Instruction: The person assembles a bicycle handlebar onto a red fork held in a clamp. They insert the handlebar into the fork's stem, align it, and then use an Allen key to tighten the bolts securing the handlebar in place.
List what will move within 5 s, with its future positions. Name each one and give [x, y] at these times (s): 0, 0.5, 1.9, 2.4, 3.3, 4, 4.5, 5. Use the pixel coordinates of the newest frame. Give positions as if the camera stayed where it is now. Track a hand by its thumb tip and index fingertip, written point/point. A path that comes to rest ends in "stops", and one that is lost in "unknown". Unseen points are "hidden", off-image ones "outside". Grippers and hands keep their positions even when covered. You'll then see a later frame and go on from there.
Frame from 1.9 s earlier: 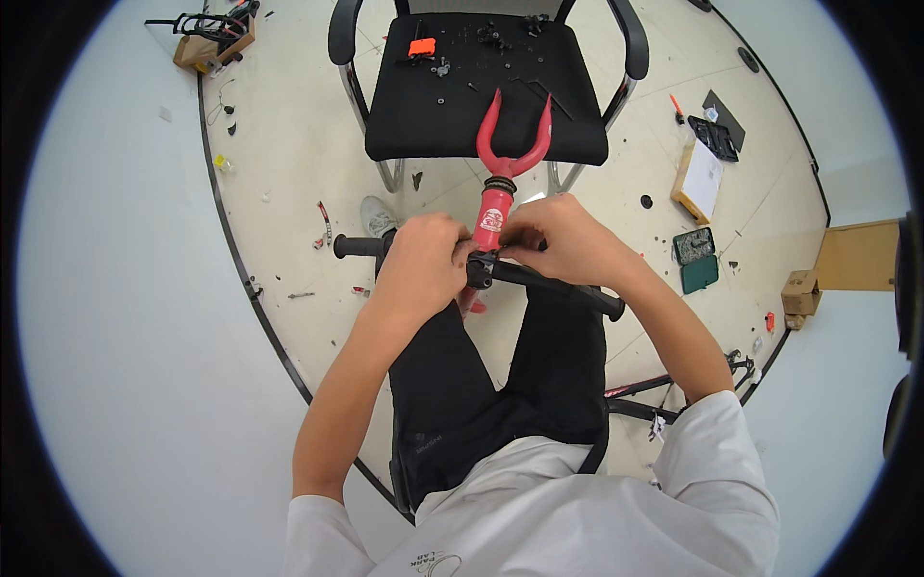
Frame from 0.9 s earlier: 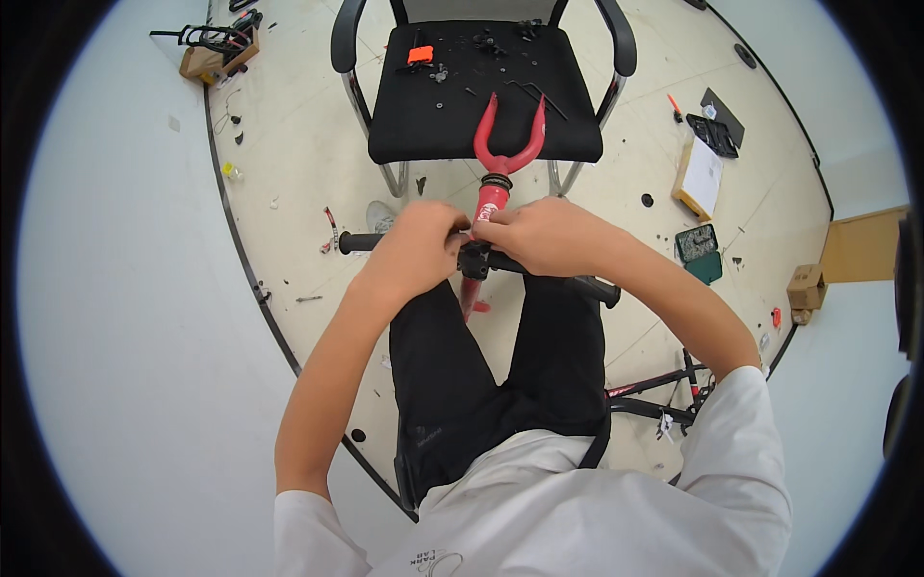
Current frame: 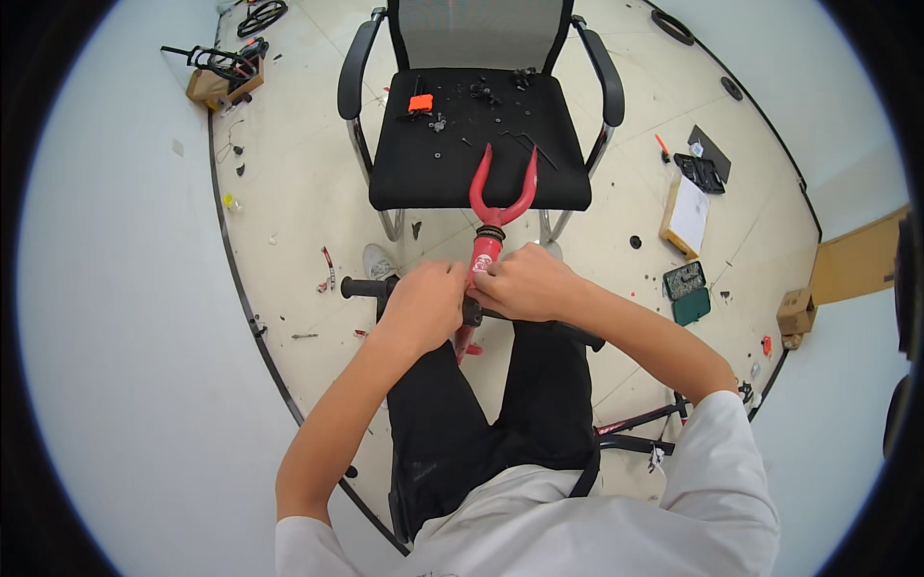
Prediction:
small dark bolt: [466, 141] [466, 141] [460, 124] [443, 166] [403, 282] [389, 318] [401, 312] [446, 312]
small dark bolt: hidden hidden hidden hidden hidden hidden [468, 131] [494, 318]
left hand: [454, 290]/[450, 285] [454, 278]/[443, 281] [470, 146]/[462, 149] [463, 155]/[455, 150] [410, 307]/[401, 295] [400, 339]/[391, 330] [409, 337]/[403, 326] [442, 316]/[443, 299]
right hand: [494, 295]/[494, 280] [494, 294]/[484, 281] [505, 157]/[493, 154] [498, 158]/[488, 158] [496, 160]/[495, 151] [496, 156]/[495, 142] [473, 137]/[477, 131] [506, 323]/[506, 311]

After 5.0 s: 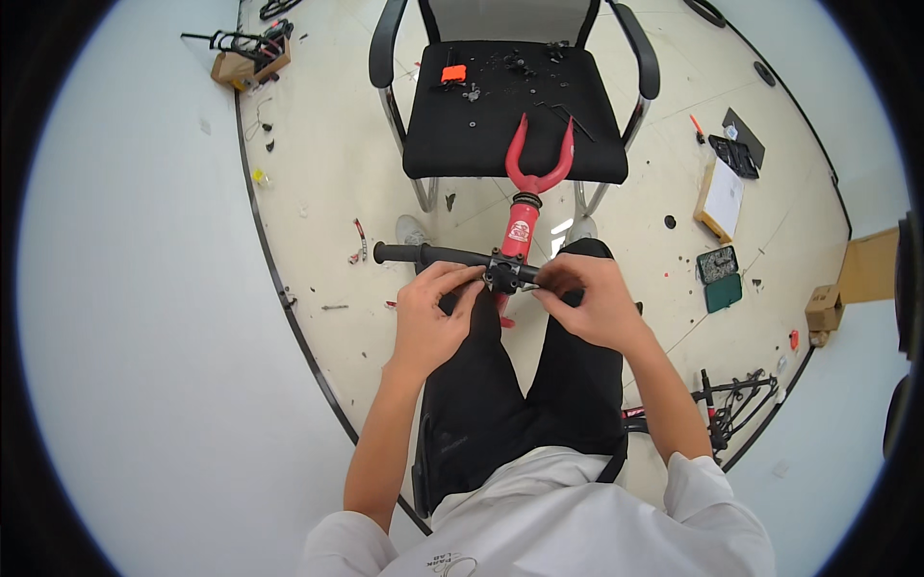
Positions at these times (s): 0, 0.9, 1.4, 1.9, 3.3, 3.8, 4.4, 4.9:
red bike frame with fork and black handlebar: [518, 231] [520, 232] [520, 232] [521, 232] [518, 233] [525, 250] [519, 234] [518, 242]
black Allen key: [552, 111] [552, 111] [552, 111] [552, 111] [552, 111] [559, 118] [515, 226] [514, 215]
small dark bolt: [482, 278] [498, 273] [494, 274] [498, 277] [493, 281] [498, 304] [494, 273] [496, 274]
small dark bolt: [531, 287] [514, 272] [503, 269] [506, 272] [511, 278] [511, 278] hidden hidden
left hand: [477, 285]/[478, 268] [488, 285]/[497, 270] [489, 280]/[487, 268] [494, 284]/[487, 270] [486, 287]/[483, 276] [498, 309]/[484, 301] [496, 284]/[485, 270] [494, 282]/[486, 270]
right hand: [542, 294]/[543, 282] [529, 291]/[525, 283] [520, 294]/[521, 278] [524, 296]/[534, 282] [567, 150]/[578, 152] [570, 128]/[574, 118] [515, 239]/[512, 230] [513, 233]/[507, 223]

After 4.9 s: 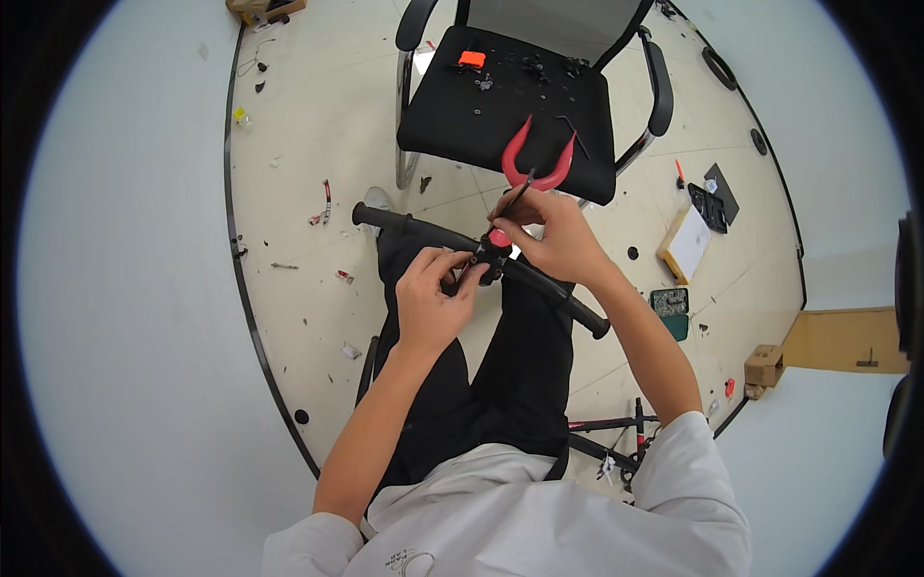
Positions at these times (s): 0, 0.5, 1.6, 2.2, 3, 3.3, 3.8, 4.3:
black Allen key: [510, 205] [498, 201] [499, 211] [491, 203] [496, 204] [494, 203] [485, 207] [489, 224]
left hand: [471, 268]/[467, 254] [481, 245]/[471, 228] [481, 234]/[481, 224] [480, 237]/[482, 226] [484, 234]/[480, 220] [486, 232]/[482, 218] [478, 249]/[476, 235] [471, 261]/[475, 246]
right hand: [504, 223]/[500, 212] [483, 225]/[500, 219] [494, 222]/[500, 211] [493, 223]/[488, 210] [491, 219]/[493, 209] [491, 215]/[492, 205] [481, 227]/[483, 221] [482, 250]/[480, 238]

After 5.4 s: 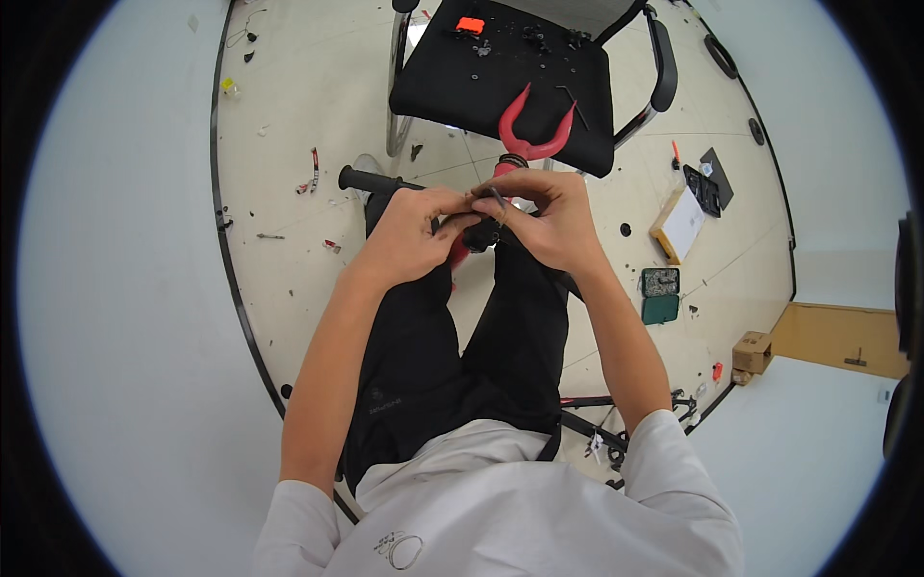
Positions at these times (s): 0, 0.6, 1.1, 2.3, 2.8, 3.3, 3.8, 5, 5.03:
red bike frame with fork and black handlebar: [500, 188] [500, 181] [508, 162] [499, 203] [492, 189] [497, 187] [503, 185] stops
black Allen key: [497, 198] [494, 187] [496, 192] [483, 209] [492, 211] [500, 206] [522, 185] [515, 207] [520, 209]
left hand: [474, 222]/[478, 207] [476, 221]/[476, 207] [473, 218]/[478, 205] [472, 221]/[477, 207] [480, 225]/[485, 211] [472, 219]/[483, 209] [492, 222]/[501, 210] [492, 233]/[497, 218] [492, 234]/[498, 218]
right hand: [484, 207]/[481, 192] [488, 202]/[479, 191] [480, 198]/[470, 185] [495, 196]/[479, 188] [522, 186]/[507, 175] [509, 211]/[515, 205] [518, 198]/[516, 190] [501, 219]/[499, 203] [502, 221]/[499, 204]

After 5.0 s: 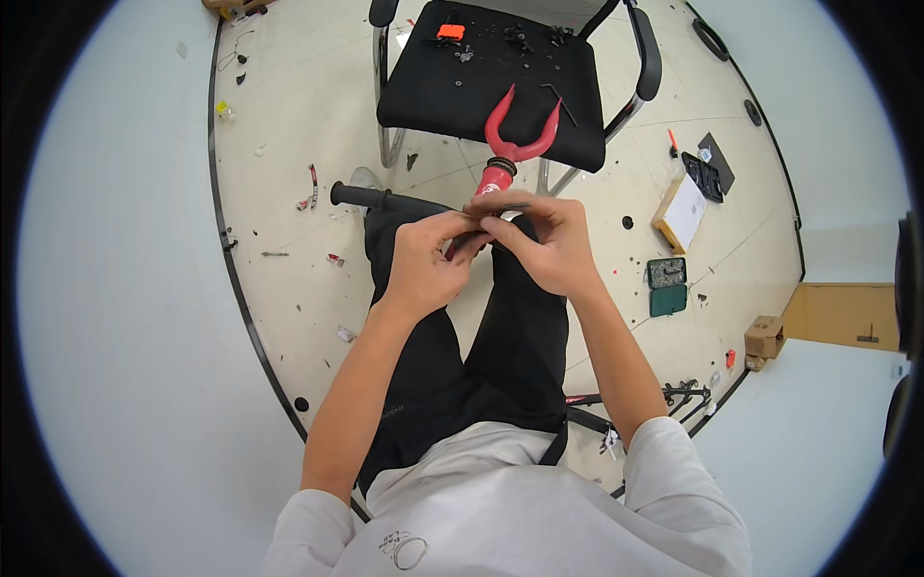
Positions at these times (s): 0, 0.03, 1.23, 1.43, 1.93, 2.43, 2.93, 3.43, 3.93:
right hand: [485, 226]/[482, 209] [486, 226]/[482, 211] [493, 231]/[487, 218] [489, 231]/[488, 219] [491, 217]/[488, 206] [497, 223]/[484, 210] [496, 228]/[496, 213] [506, 216]/[481, 191] [522, 198]/[520, 192]

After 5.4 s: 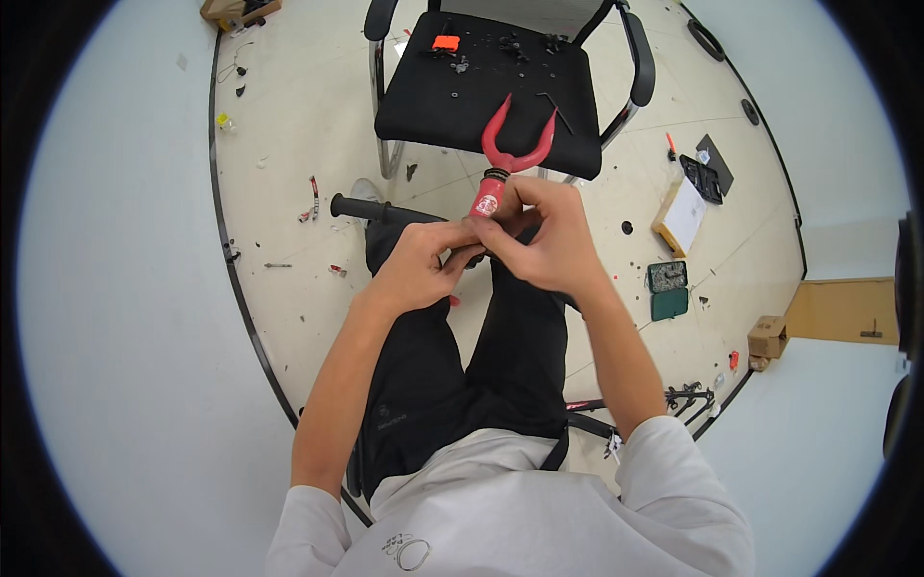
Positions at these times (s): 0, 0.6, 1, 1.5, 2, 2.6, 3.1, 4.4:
black Allen key: hidden [499, 215] [480, 258] [505, 199] [500, 187] [493, 209] [494, 207] [515, 198]
left hand: [469, 252]/[488, 238] [475, 248]/[494, 232] [453, 270]/[483, 253] [493, 218]/[506, 204] [486, 217]/[500, 204] [485, 220]/[493, 209] [492, 225]/[495, 217] [493, 225]/[491, 208]
right hand: [476, 224]/[512, 228] [501, 225]/[506, 216] [486, 253]/[493, 245] [504, 177]/[510, 176] [503, 185]/[506, 180] [494, 214]/[498, 201] [498, 221]/[501, 200] [500, 214]/[507, 199]

